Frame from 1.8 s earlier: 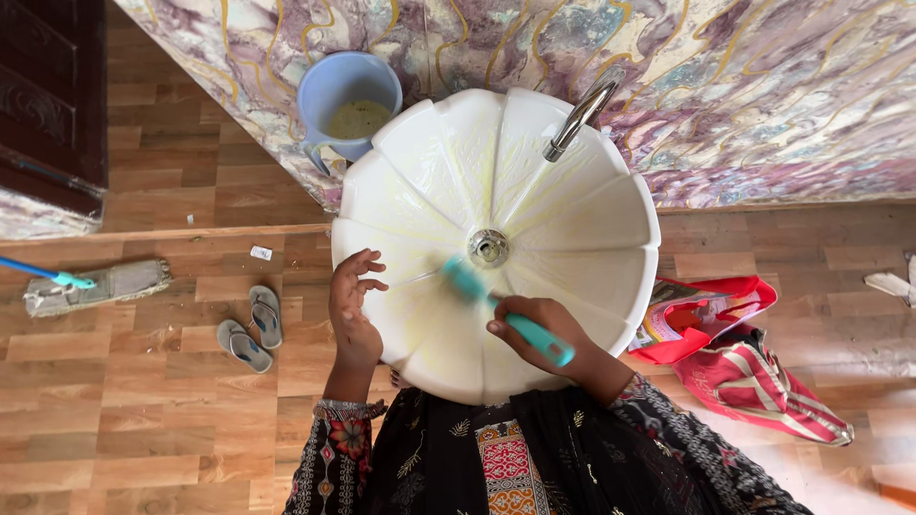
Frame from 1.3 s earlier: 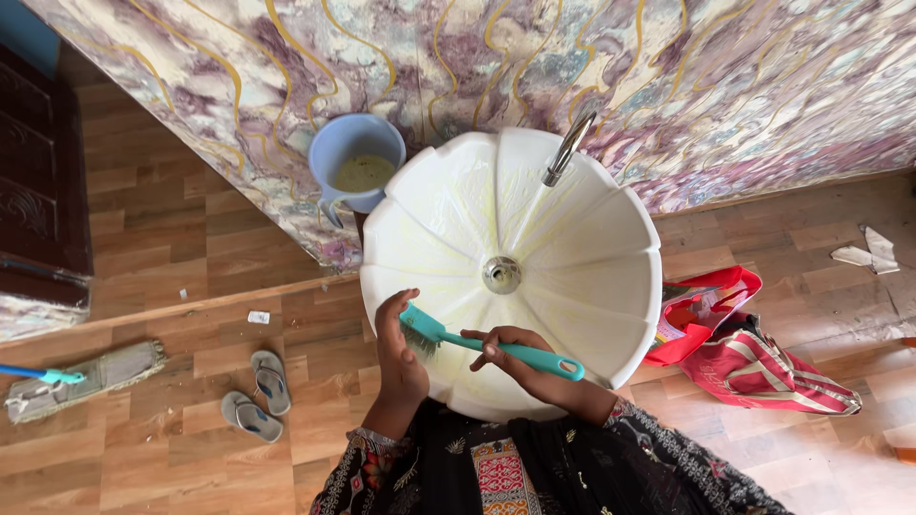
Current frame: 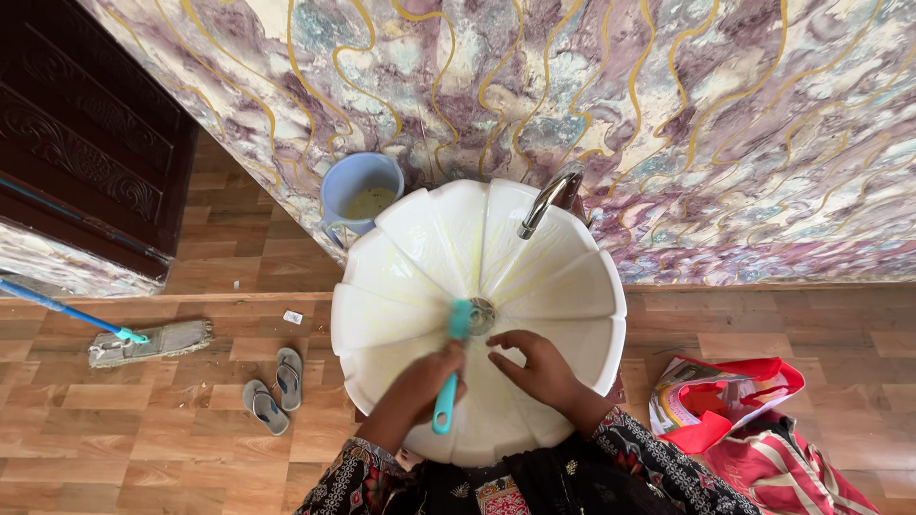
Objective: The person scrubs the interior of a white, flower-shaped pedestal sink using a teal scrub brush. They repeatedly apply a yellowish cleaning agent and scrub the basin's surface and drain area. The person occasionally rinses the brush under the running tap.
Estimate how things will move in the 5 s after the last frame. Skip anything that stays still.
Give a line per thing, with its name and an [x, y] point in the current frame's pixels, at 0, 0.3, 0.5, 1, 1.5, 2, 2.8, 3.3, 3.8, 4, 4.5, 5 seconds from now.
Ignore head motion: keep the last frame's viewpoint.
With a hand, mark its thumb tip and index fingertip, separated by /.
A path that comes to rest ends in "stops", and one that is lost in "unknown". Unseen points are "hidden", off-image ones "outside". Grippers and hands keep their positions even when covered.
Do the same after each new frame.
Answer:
teal scrub brush: [452, 366] [441, 350] [393, 279] [449, 287] [473, 303] [512, 306] [470, 325] [495, 393] [513, 402] [431, 384] [424, 387] [477, 345]
left hand: [460, 384]/[456, 371] [458, 369]/[440, 357] [415, 305]/[412, 294] [458, 318]/[465, 300] [497, 329]/[481, 318] [524, 305]/[524, 295] [481, 361]/[488, 323] [510, 431]/[497, 409] [533, 431]/[523, 423] [470, 408]/[442, 390] [460, 404]/[424, 396] [498, 372]/[474, 359]
right hand: [495, 355]/[493, 341] [496, 349]/[495, 337] [497, 344]/[499, 333] [502, 339]/[505, 333] [491, 348]/[491, 338] [530, 327]/[526, 330] [632, 324]/[619, 331] [655, 335]/[624, 333] [635, 318]/[609, 325] [623, 312]/[604, 320] [622, 317]/[601, 320] [523, 341]/[531, 330]

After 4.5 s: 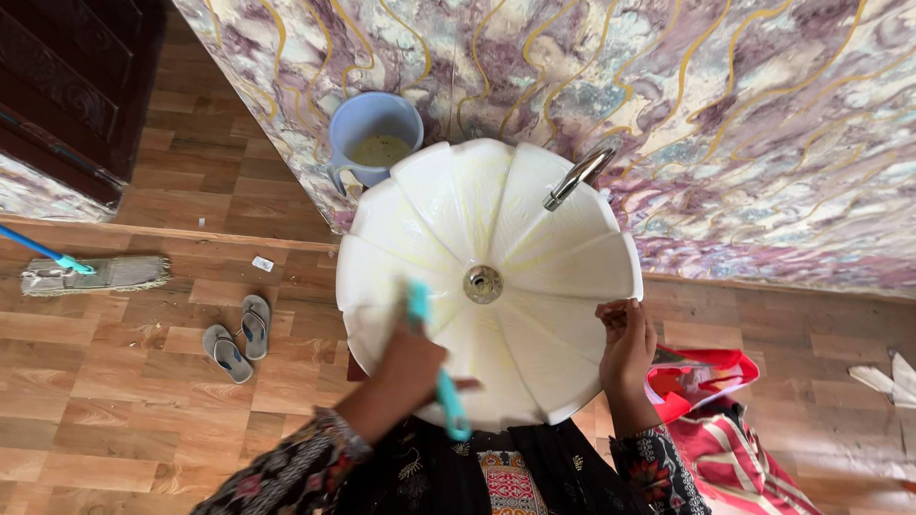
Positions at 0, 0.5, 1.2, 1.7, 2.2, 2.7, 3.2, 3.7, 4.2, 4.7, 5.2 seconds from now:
teal scrub brush: [435, 360] [486, 323] [509, 320] [512, 338] [529, 302] [536, 303] [516, 306] [477, 322] [489, 317] [527, 295] [494, 317]
left hand: [472, 380]/[434, 370] [507, 351]/[481, 336] [502, 346]/[507, 314] [479, 288]/[468, 263] [450, 283]/[442, 261] [460, 318]/[457, 285] [446, 296]/[439, 269] [443, 291]/[435, 268] [455, 303]/[447, 273] [461, 317]/[459, 279] [454, 292]/[443, 258]
right hand: [635, 306]/[613, 308] [539, 323]/[546, 312] [506, 357]/[517, 330] [506, 372]/[524, 363] [505, 345]/[525, 330] [497, 346]/[521, 332] [510, 345]/[510, 332] [501, 344]/[495, 339] [493, 350]/[490, 345] [509, 356]/[516, 333] [503, 341]/[503, 338]

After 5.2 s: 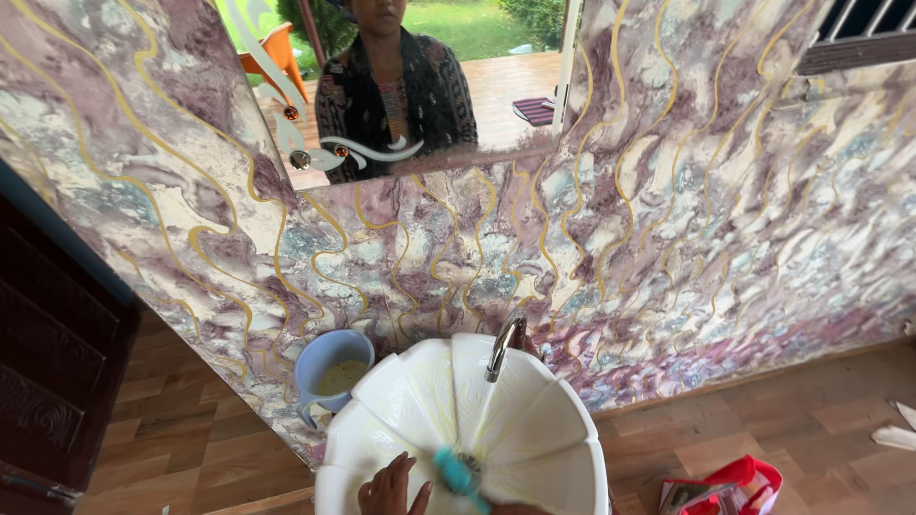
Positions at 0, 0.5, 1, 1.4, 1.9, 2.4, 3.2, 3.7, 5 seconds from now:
teal scrub brush: [474, 495] [480, 511] [484, 487] [481, 476] [493, 467] [493, 492] [478, 489] [465, 488] [502, 479]
left hand: [430, 481]/[412, 449] [425, 479]/[410, 454] [438, 490]/[423, 457] [450, 499]/[433, 456] [439, 482]/[416, 444] [426, 476]/[401, 447] [448, 491]/[429, 451] [449, 494]/[432, 450] [430, 470]/[409, 442]
right hand: outside outside outside outside/[491, 508] outside/[496, 507] outside outside outside outside/[501, 513]

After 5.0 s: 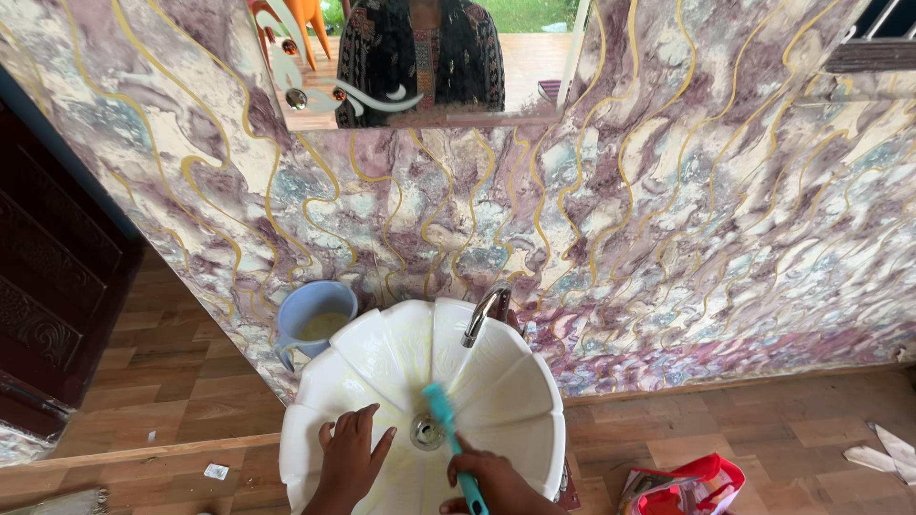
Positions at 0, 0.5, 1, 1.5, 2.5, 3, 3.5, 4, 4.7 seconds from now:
teal scrub brush: [457, 451] [439, 470] [447, 467] [467, 444] [436, 477] [434, 486] [431, 481] [431, 477] [468, 435]
left hand: [392, 434]/[376, 404] [396, 436]/[380, 409] [399, 442]/[386, 414] [402, 445]/[390, 415] [398, 436]/[386, 414] [363, 431]/[350, 439] [354, 432]/[344, 443] [352, 427]/[341, 439] [352, 424]/[339, 440]
right hand: [444, 499]/[451, 482] outside/[452, 507] [442, 509]/[454, 490] [456, 487]/[466, 471] outside/[446, 513] outside/[449, 506] outside outside [452, 487]/[464, 465]

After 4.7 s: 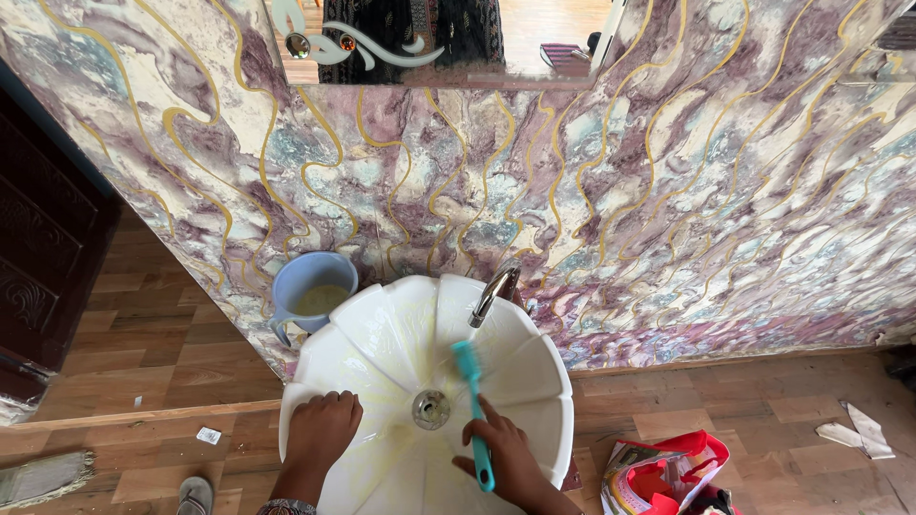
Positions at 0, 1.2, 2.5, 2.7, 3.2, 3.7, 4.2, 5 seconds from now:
teal scrub brush: [477, 413] [448, 462] [473, 434] [456, 454] [473, 433] [478, 428] [445, 467] [445, 474]
right hand: [460, 465]/[472, 444] outside/[462, 490] [458, 493]/[472, 464] outside/[462, 488] [459, 482]/[475, 463] [461, 475]/[474, 456] outside/[463, 507] outside/[459, 509]

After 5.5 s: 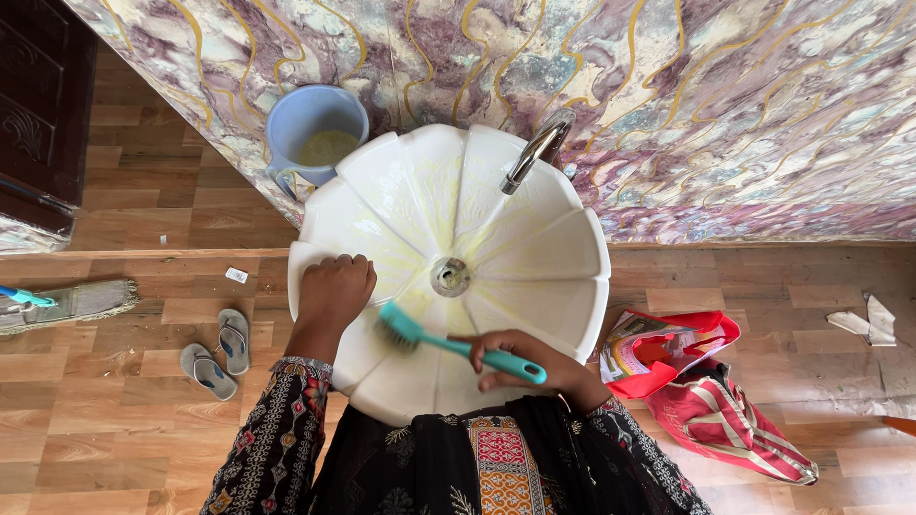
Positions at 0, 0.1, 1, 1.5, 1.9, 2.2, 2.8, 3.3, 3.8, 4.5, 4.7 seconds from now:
teal scrub brush: [459, 348] [470, 323] [474, 318] [463, 346] [464, 353] [470, 347] [482, 320] [485, 320] [468, 350] [475, 336] [473, 330]
right hand: [477, 394]/[484, 374] [474, 376]/[483, 353] [473, 373]/[475, 346] [487, 396]/[488, 376] [490, 394]/[491, 377] [488, 387]/[495, 373] [478, 361]/[490, 349] [477, 361]/[490, 346] [488, 394]/[495, 378] [482, 379]/[493, 364] [479, 375]/[491, 358]

